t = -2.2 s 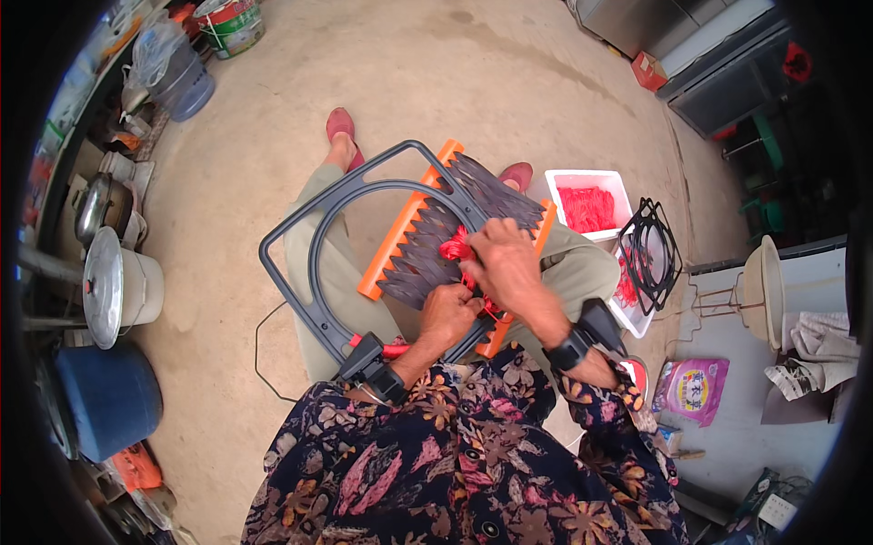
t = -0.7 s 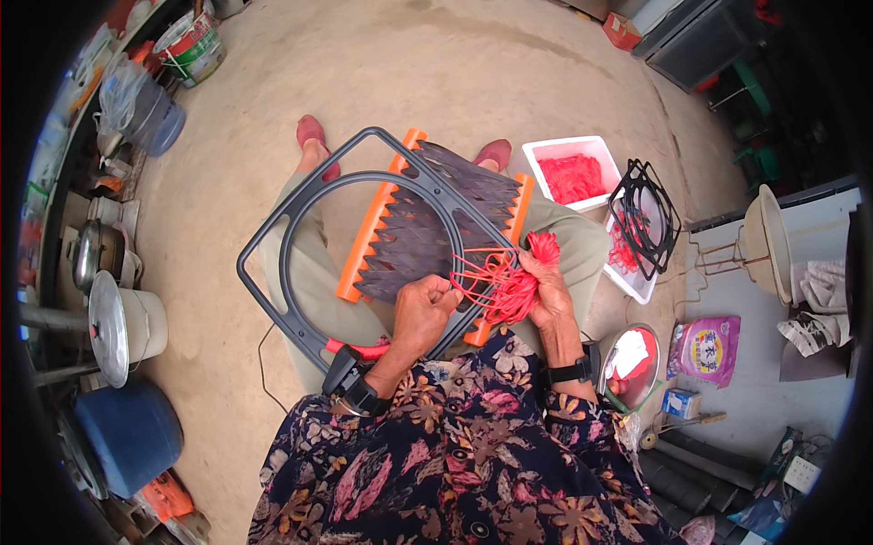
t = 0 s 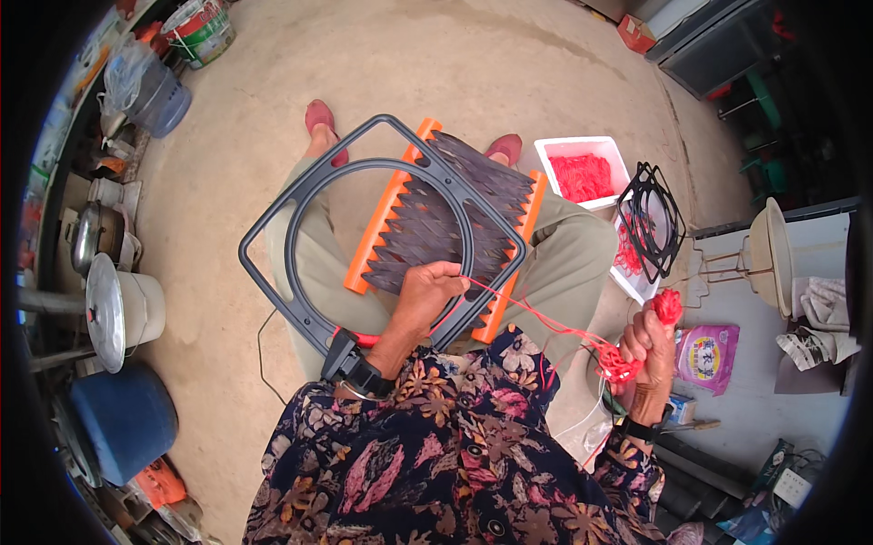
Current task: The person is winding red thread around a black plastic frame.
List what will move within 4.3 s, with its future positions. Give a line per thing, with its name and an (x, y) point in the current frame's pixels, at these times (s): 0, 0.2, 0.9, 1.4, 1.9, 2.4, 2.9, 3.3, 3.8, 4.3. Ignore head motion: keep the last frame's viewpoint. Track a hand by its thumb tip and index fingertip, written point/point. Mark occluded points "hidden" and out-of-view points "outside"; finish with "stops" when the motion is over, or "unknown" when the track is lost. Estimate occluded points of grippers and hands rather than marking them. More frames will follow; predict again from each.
black plastic frame: (379, 247) (379, 247) (370, 249) (377, 252) (377, 245) (376, 254) (362, 256) (362, 254) (383, 250) (373, 251)
bundle of red thread: (641, 339) (632, 332) (703, 358) (583, 304) (458, 247) (440, 250) (655, 252) (699, 358) (529, 270) (455, 252)
left hand: (462, 276)/(465, 277) (460, 276)/(463, 277) (451, 271)/(449, 270) (464, 284)/(463, 287) (468, 279)/(463, 290) (464, 284)/(459, 288) (452, 277)/(447, 284) (451, 274)/(447, 267) (467, 287)/(467, 290) (463, 285)/(459, 285)
right hand: (653, 313)/(649, 316) (652, 307)/(646, 303) (724, 351)/(718, 349) (594, 293)/(582, 263) (486, 252)/(478, 237) (451, 256)/(454, 226) (664, 240)/(649, 230) (712, 347)/(706, 345) (539, 272)/(545, 258) (476, 255)/(462, 235)

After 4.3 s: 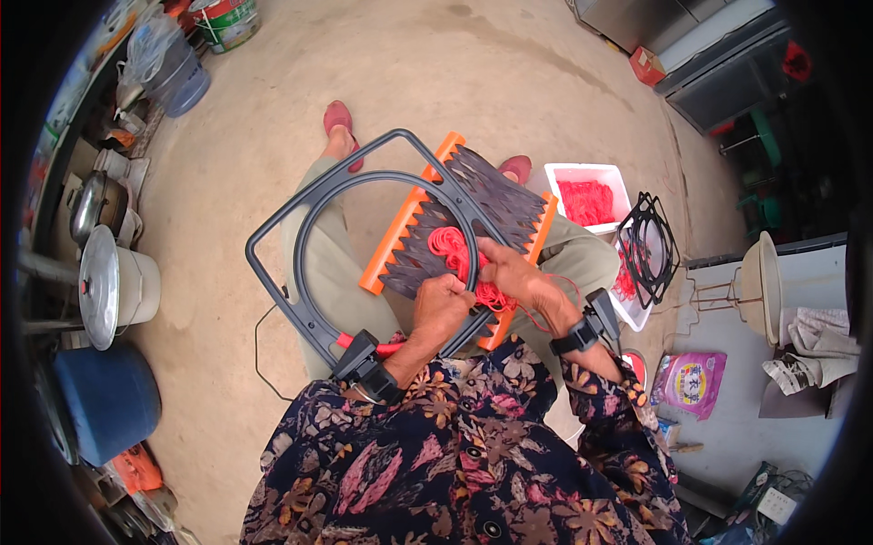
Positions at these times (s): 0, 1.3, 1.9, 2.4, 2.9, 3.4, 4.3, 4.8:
bundle of red thread: (464, 263) (691, 372) (498, 253) (467, 259) (444, 247) (581, 270) (657, 368) (687, 345)
left hand: (469, 296)/(465, 296) (452, 284)/(449, 271) (464, 289)/(465, 294) (470, 298)/(464, 297) (462, 298)/(455, 297) (460, 293)/(459, 293) (458, 277)/(463, 283) (465, 284)/(474, 299)
right hand: (484, 268)/(471, 247) (698, 358)/(689, 354) (513, 263)/(521, 249) (499, 259)/(487, 241) (459, 261)/(460, 244) (594, 248)/(577, 232) (674, 356)/(665, 359) (698, 333)/(692, 339)

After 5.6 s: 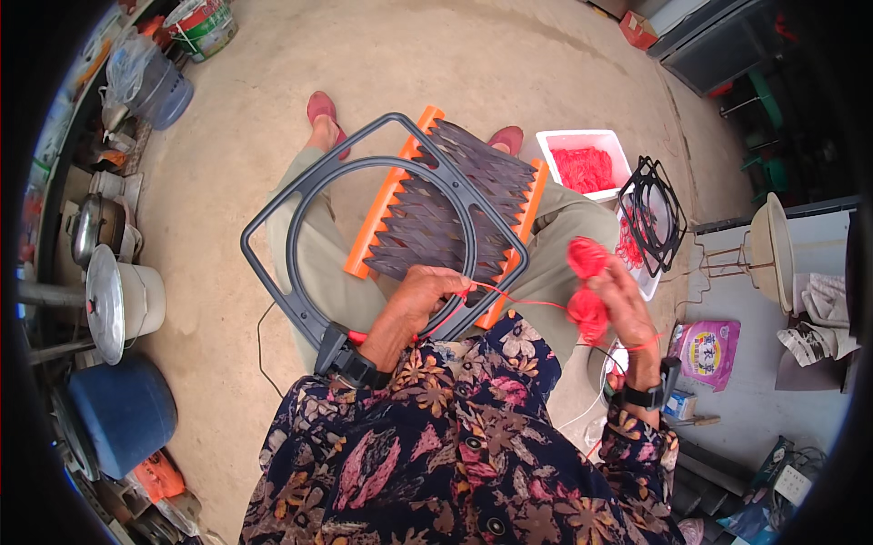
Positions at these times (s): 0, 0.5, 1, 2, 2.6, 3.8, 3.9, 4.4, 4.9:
bundle of red thread: (588, 289) (461, 255) (453, 231) (410, 241) (678, 327) (439, 234) (434, 231) (440, 204) (665, 308)
left hand: (466, 282)/(470, 285) (467, 279)/(468, 283) (461, 271)/(457, 282) (457, 278)/(451, 264) (460, 278)/(457, 273) (460, 274)/(452, 282) (458, 273)/(449, 279) (466, 275)/(455, 281) (465, 273)/(460, 271)
right hand: (596, 277)/(587, 268) (485, 247)/(487, 242) (468, 241)/(461, 204) (411, 251)/(412, 227) (685, 312)/(680, 302) (466, 249)/(458, 215) (470, 256)/(461, 224) (445, 202)/(440, 186) (670, 293)/(664, 284)

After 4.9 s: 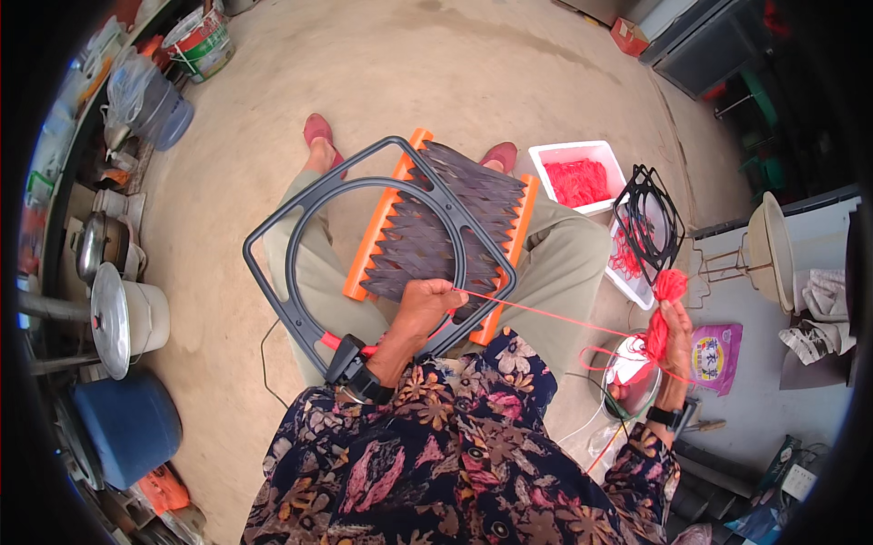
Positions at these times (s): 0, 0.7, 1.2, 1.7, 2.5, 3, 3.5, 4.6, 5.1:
black plastic frame: (377, 262) (379, 263) (376, 261) (373, 268) (365, 258) (359, 263) (349, 263) (371, 258) (368, 255)
bundle of red thread: (662, 316) (485, 273) (437, 255) (415, 262) (547, 271) (561, 284) (694, 349) (477, 276) (424, 242)
left hand: (462, 291)/(458, 289) (471, 298)/(466, 305) (472, 300)/(462, 308) (470, 304)/(459, 310) (453, 284)/(440, 299) (445, 275)/(438, 287) (432, 266)/(429, 270) (465, 296)/(454, 303) (456, 289)/(441, 297)
right hand: (666, 301)/(660, 292) (497, 286)/(501, 276) (474, 270)/(466, 238) (434, 271)/(434, 253) (533, 257)/(528, 255) (547, 286)/(539, 278) (686, 351)/(684, 350) (491, 278)/(496, 270) (466, 269)/(463, 240)

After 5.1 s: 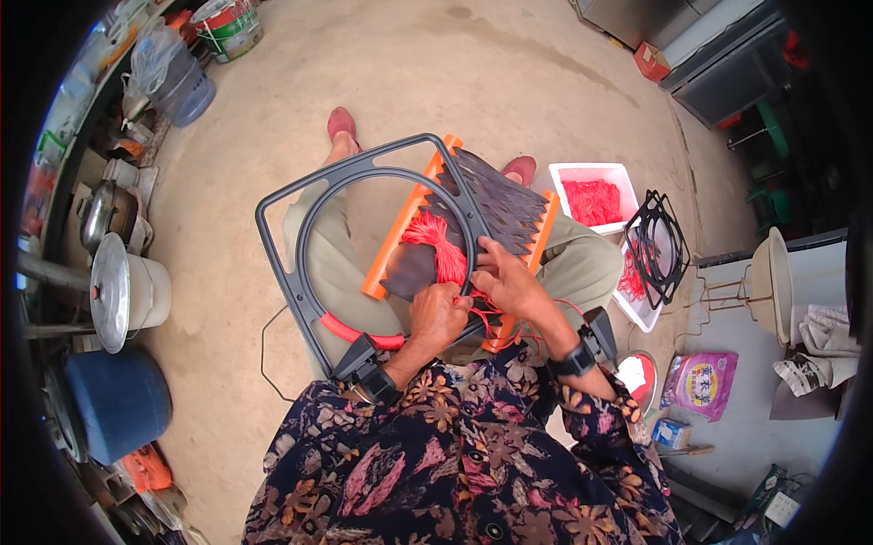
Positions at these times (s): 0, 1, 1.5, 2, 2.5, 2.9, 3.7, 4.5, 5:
bundle of red thread: (441, 247) (707, 349) (678, 338) (487, 280) (467, 276) (458, 252) (633, 254) (668, 357) (536, 283)
left hand: (469, 296)/(452, 303) (456, 276)/(446, 273) (461, 287)/(456, 290) (475, 298)/(466, 303) (480, 305)/(470, 309) (476, 300)/(467, 305) (464, 286)/(460, 292) (467, 280)/(466, 288) (475, 294)/(471, 298)
right hand: (480, 277)/(479, 248) (702, 354)/(701, 352) (676, 345)/(676, 338) (505, 289)/(509, 278) (485, 287)/(473, 262) (466, 269)/(478, 249) (649, 225)/(639, 233) (669, 349)/(668, 345) (523, 292)/(525, 264)

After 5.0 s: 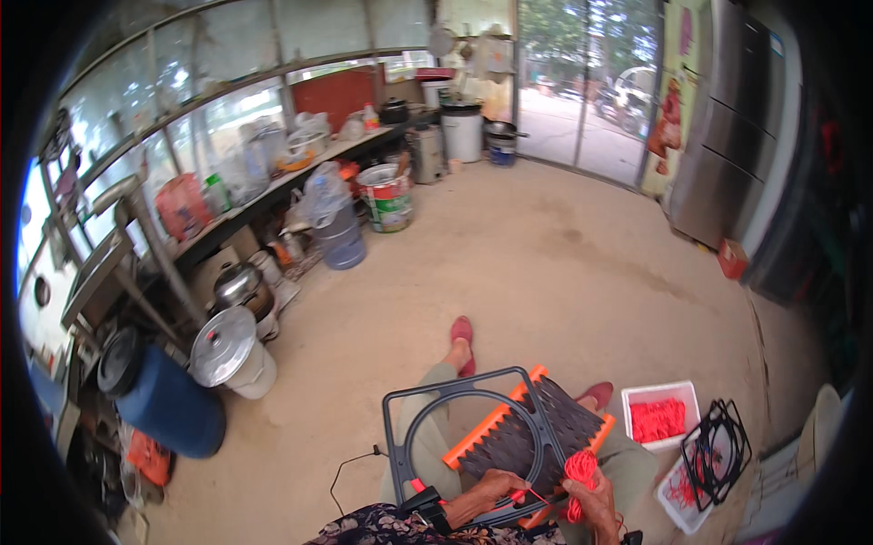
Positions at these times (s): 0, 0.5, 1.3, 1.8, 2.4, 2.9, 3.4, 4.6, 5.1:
black plastic frame: (471, 451) (464, 434) (472, 439) (472, 437) (481, 430) (480, 440) (486, 435) (494, 421) (488, 427)
bundle of red thread: (578, 482) (565, 485) (556, 504) (565, 501) (583, 453) (581, 476) (585, 478) (611, 461) (555, 431)
left hand: (529, 485)/(526, 488) (524, 460)/(519, 463) (525, 453)/(524, 464) (522, 459)/(528, 466) (534, 436)/(540, 443) (537, 463)/(540, 470) (541, 463)/(543, 471) (567, 449)/(566, 463) (564, 452)/(561, 466)
right hand: (566, 487)/(575, 468) (564, 474)/(566, 473) (552, 493)/(554, 499) (564, 488)/(563, 487) (573, 443)/(572, 440) (569, 466)/(571, 467) (572, 468)/(572, 467) (611, 467)/(619, 437) (576, 441)/(574, 417)

